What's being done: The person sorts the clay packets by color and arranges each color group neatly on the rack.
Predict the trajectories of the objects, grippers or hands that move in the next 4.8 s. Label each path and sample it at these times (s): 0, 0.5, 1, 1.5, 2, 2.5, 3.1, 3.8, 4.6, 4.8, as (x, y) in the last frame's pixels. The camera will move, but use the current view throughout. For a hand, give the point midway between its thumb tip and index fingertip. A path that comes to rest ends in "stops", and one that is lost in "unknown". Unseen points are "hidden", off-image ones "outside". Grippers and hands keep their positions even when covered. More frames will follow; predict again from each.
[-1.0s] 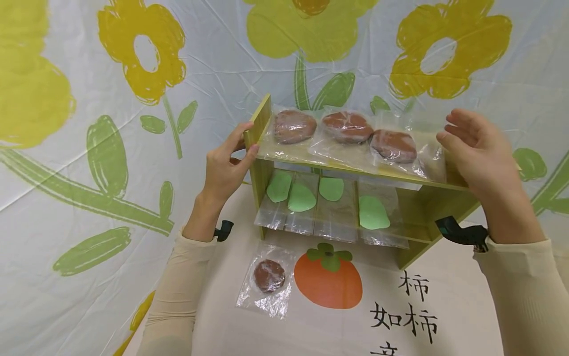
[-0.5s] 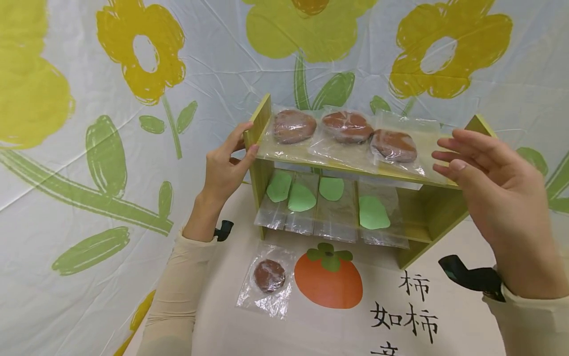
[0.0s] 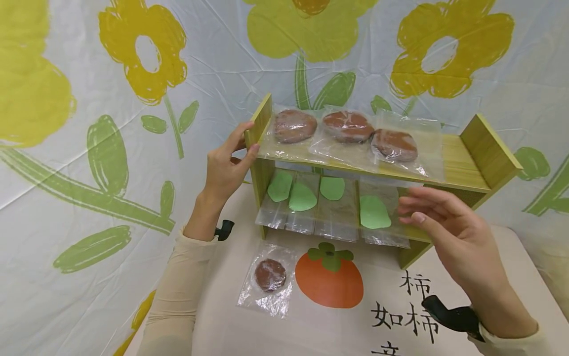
right hand: (415, 207) (354, 258) (327, 268) (311, 259) (301, 260) (297, 258) (295, 257) (298, 256) (288, 270) (290, 271)

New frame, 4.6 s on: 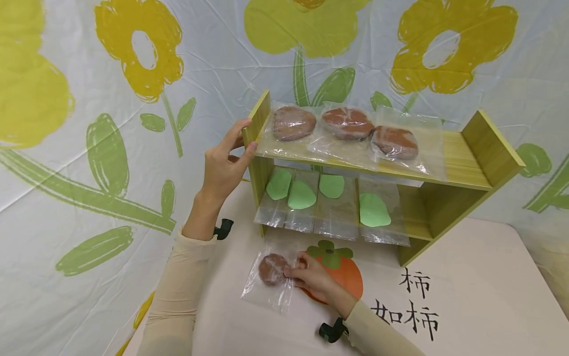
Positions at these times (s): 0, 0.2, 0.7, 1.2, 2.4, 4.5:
brown clay in clear plastic packet: (273, 271) (275, 267) (278, 268) (284, 277) (312, 278) hidden
right hand: (288, 268) (289, 269) (292, 272) (299, 278) (333, 277) unknown

